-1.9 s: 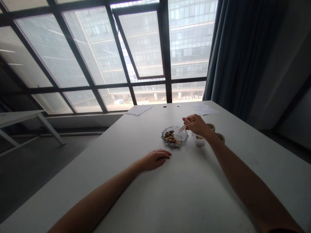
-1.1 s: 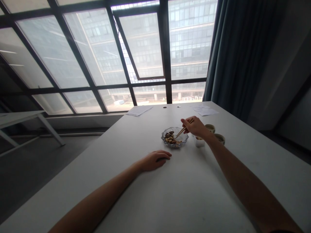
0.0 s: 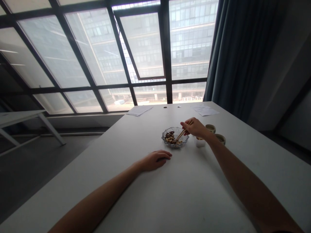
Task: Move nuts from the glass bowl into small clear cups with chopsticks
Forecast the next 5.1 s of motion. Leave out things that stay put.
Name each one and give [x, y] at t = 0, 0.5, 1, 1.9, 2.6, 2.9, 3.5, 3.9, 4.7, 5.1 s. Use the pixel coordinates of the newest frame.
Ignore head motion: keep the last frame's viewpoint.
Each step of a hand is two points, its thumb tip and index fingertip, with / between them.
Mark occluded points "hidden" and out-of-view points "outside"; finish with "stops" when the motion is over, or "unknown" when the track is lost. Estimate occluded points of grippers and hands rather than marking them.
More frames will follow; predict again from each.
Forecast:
wooden chopsticks: [184, 131] [186, 128] [205, 119] [195, 119] [188, 130] [185, 132] [197, 122] [204, 121] [197, 118] [201, 111]
small nut: hidden [176, 136] [200, 126] hidden hidden hidden hidden hidden hidden hidden
small nut: hidden hidden hidden hidden hidden hidden [186, 131] [194, 133] hidden hidden
left hand: [167, 162]/[172, 160] [166, 162]/[171, 160] [166, 161]/[170, 161] [165, 161]/[169, 161] [166, 161]/[170, 161] [166, 161]/[170, 161] [165, 162]/[169, 161] [164, 162]/[168, 161] [166, 163]/[171, 161] [196, 143]/[196, 137]
right hand: [178, 124]/[182, 130] [181, 120]/[184, 127] [202, 109]/[203, 116] [191, 112]/[192, 118] [182, 123]/[185, 129] [181, 127]/[183, 131] [191, 113]/[195, 121] [196, 113]/[202, 119] [192, 109]/[194, 116] [199, 101]/[200, 109]

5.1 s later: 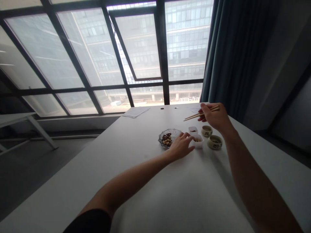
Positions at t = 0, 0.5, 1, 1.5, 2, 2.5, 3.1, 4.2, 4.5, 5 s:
wooden chopsticks: [200, 114] [218, 108] [220, 106] [221, 106] [216, 109] [189, 128] [210, 123] [181, 132] stops
small clear plastic cup: [197, 141] [211, 135] [210, 139] [206, 138] [201, 144] stops
left hand: [195, 148]/[195, 141] [212, 140]/[210, 132] [211, 143]/[212, 131] [212, 140]/[207, 132] [218, 156]/[216, 148] [178, 163]/[183, 162] [179, 169]/[183, 168] [177, 171]/[182, 170] stops
right hand: [198, 103]/[200, 111] [217, 97]/[216, 105] [219, 95]/[217, 102] [219, 96]/[218, 103] [213, 99]/[213, 108] [183, 120]/[188, 127] [201, 114]/[207, 120] [176, 125]/[180, 132] stops

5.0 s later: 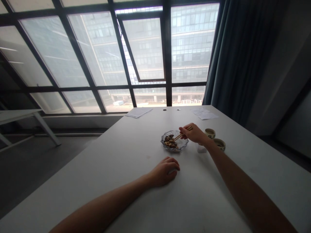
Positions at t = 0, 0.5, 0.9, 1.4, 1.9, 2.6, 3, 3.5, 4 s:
wooden chopsticks: [182, 135] [183, 135] [183, 135] [184, 132] [217, 127] [186, 138] [186, 138] [187, 137] [203, 124]
small dark nut: hidden hidden hidden hidden hidden hidden hidden [177, 148] [190, 130]
left hand: [175, 173]/[181, 172] [175, 174]/[180, 173] [174, 175]/[179, 174] [173, 176]/[178, 175] [177, 177]/[181, 176] [176, 178]/[180, 176] [176, 179]/[180, 177] stops
right hand: [177, 129]/[181, 136] [178, 129]/[181, 135] [178, 129]/[182, 135] [180, 125]/[183, 132] [214, 119]/[215, 124] [180, 133]/[185, 138] [181, 130]/[185, 138] [181, 128]/[185, 137] [200, 114]/[201, 123]

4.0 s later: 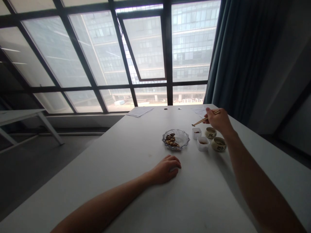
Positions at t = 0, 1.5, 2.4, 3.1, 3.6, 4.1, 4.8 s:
wooden chopsticks: [206, 118] [195, 125] [189, 130] [188, 132] [190, 129] [204, 121] [189, 133]
small dark nut: [193, 125] [181, 133] hidden hidden hidden hidden hidden
right hand: [203, 109]/[203, 117] [191, 114]/[194, 123] [184, 122]/[188, 130] [181, 125]/[187, 131] [185, 120]/[189, 127] [199, 114]/[202, 121] [182, 126]/[187, 133]

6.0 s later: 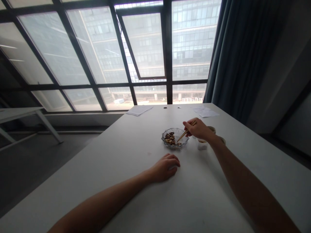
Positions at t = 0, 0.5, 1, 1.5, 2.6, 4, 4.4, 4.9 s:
wooden chopsticks: [186, 132] [185, 131] [185, 131] [185, 131] [186, 131] [186, 130] [206, 119] [201, 120]
small dark nut: hidden hidden hidden hidden hidden [177, 136] [193, 125] hidden
right hand: [180, 123]/[184, 131] [180, 124]/[184, 131] [180, 124]/[184, 131] [179, 124]/[184, 131] [182, 123]/[184, 131] [180, 123]/[184, 131] [200, 110]/[202, 118] [197, 112]/[199, 119]

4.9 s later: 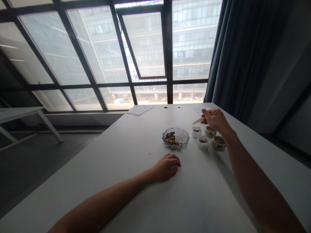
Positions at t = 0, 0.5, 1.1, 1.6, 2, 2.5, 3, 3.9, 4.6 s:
wooden chopsticks: [204, 118] [185, 130] [188, 126] [209, 120] [207, 121] [186, 127] stops
right hand: [199, 110]/[201, 117] [180, 124]/[183, 131] [183, 118]/[186, 126] [203, 111]/[205, 119] [199, 114]/[202, 120] [182, 120]/[184, 127] [182, 121]/[184, 128] [183, 122]/[185, 128] [184, 121]/[185, 127]

